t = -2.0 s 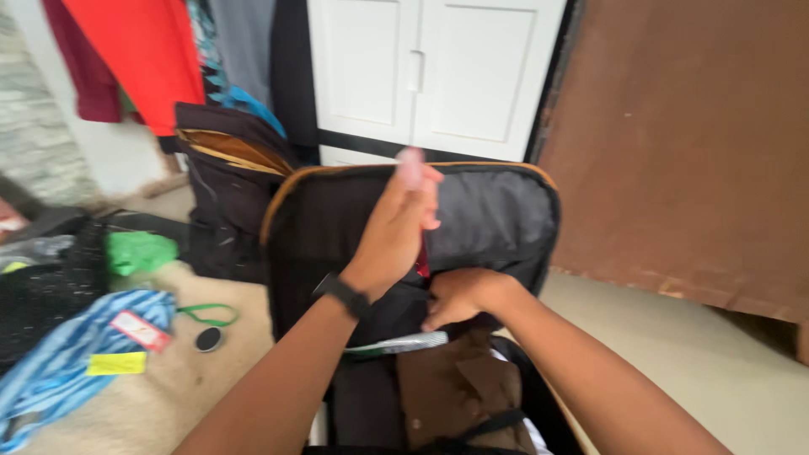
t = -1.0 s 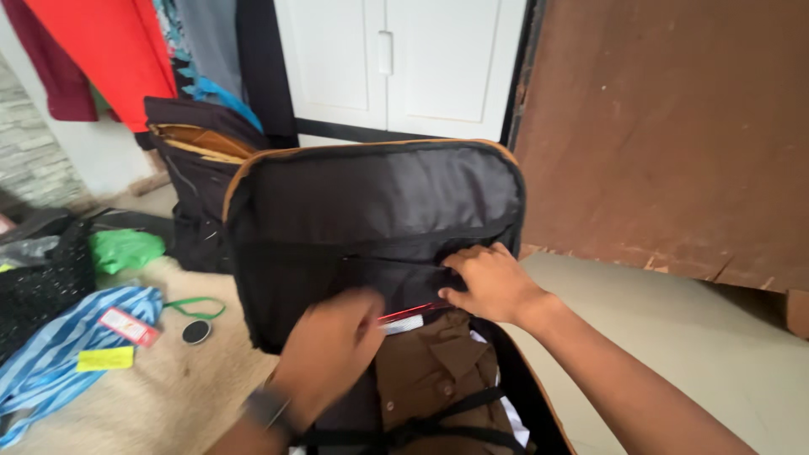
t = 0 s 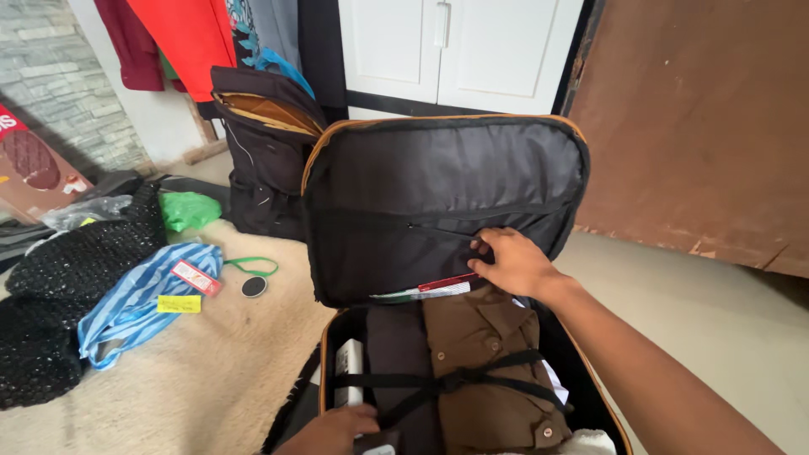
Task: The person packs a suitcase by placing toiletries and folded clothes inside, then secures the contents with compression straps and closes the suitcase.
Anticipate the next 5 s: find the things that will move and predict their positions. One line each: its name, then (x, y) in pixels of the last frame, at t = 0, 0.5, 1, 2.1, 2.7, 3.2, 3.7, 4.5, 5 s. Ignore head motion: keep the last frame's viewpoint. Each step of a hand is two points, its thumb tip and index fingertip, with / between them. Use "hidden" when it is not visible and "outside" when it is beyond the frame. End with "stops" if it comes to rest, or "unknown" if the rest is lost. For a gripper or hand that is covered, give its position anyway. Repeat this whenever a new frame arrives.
brown patterned suitcase: (445, 303) (440, 302) (442, 302) (453, 303) (442, 300) (437, 301) (442, 298) (435, 296) (433, 293)
left hand: (359, 439)/(371, 430) outside/(368, 420) (365, 434)/(368, 415) (353, 428)/(356, 427) (345, 440)/(363, 410) (348, 428)/(354, 407) (385, 233)/(385, 198) (310, 193)/(296, 181) (311, 193)/(301, 183)
right hand: (470, 264)/(477, 247) (469, 266)/(473, 247) (473, 265)/(477, 246) (467, 264)/(472, 245) (466, 262)/(472, 245) (463, 262)/(469, 244) (449, 253)/(463, 234) (419, 219)/(427, 216) (493, 209)/(498, 206)

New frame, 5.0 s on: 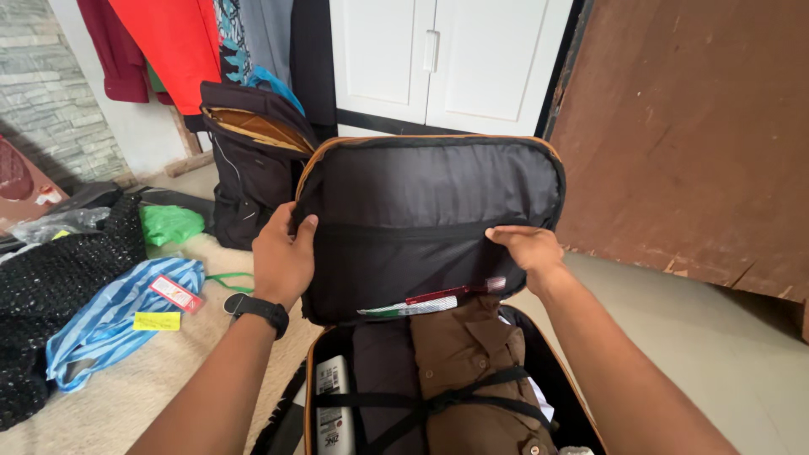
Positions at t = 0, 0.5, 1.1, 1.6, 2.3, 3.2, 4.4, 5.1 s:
brown patterned suitcase: (430, 316) (430, 314) (449, 314) (438, 321) (472, 353) (477, 389) (478, 447) (448, 394)
left hand: (311, 218)/(301, 207) (340, 242)/(310, 214) (354, 239)/(328, 218) (407, 359)/(404, 336) (481, 389)/(507, 351) (434, 419)/(430, 397) (325, 449)/outside (313, 375)/(315, 377)
right hand: (487, 233)/(492, 230) (439, 352)/(448, 328) (461, 358)/(464, 334) (533, 399)/(520, 365) (543, 329)/(535, 317) (544, 402)/(534, 381) outside (496, 432)/(510, 389)

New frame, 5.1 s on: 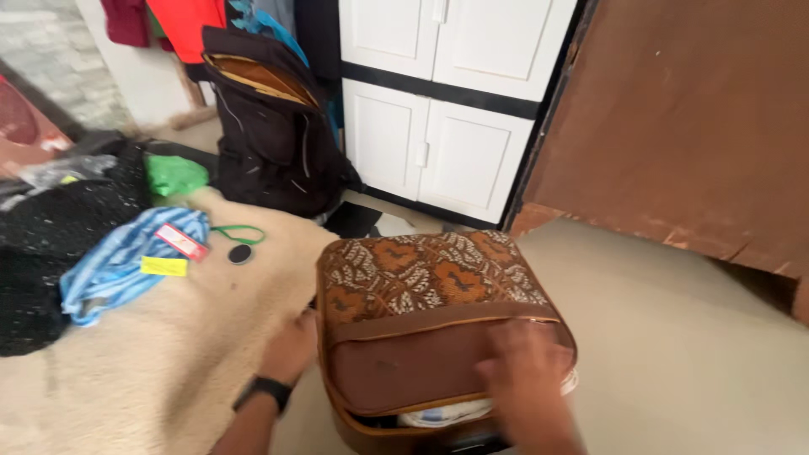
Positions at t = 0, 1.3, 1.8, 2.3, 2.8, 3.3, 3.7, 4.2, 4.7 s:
brown patterned suitcase: (442, 335) (428, 319) (428, 316) (434, 316) (430, 313) (427, 313) (441, 315) (431, 309) (428, 309)
left hand: (316, 316)/(319, 319) (288, 266)/(296, 262) (279, 285)/(286, 283) (296, 285)/(301, 281) (307, 291)/(304, 290) (291, 295)/(298, 281) (299, 284)/(304, 282) (282, 299)/(289, 292) (275, 286)/(276, 287)
right hand: (485, 371)/(501, 335) (310, 373)/(321, 319) (333, 395)/(330, 344) (347, 375)/(347, 350) (337, 375)/(337, 341) (336, 371)/(330, 339) (323, 335)/(319, 305) (326, 338)/(320, 310) (317, 334)/(303, 309)

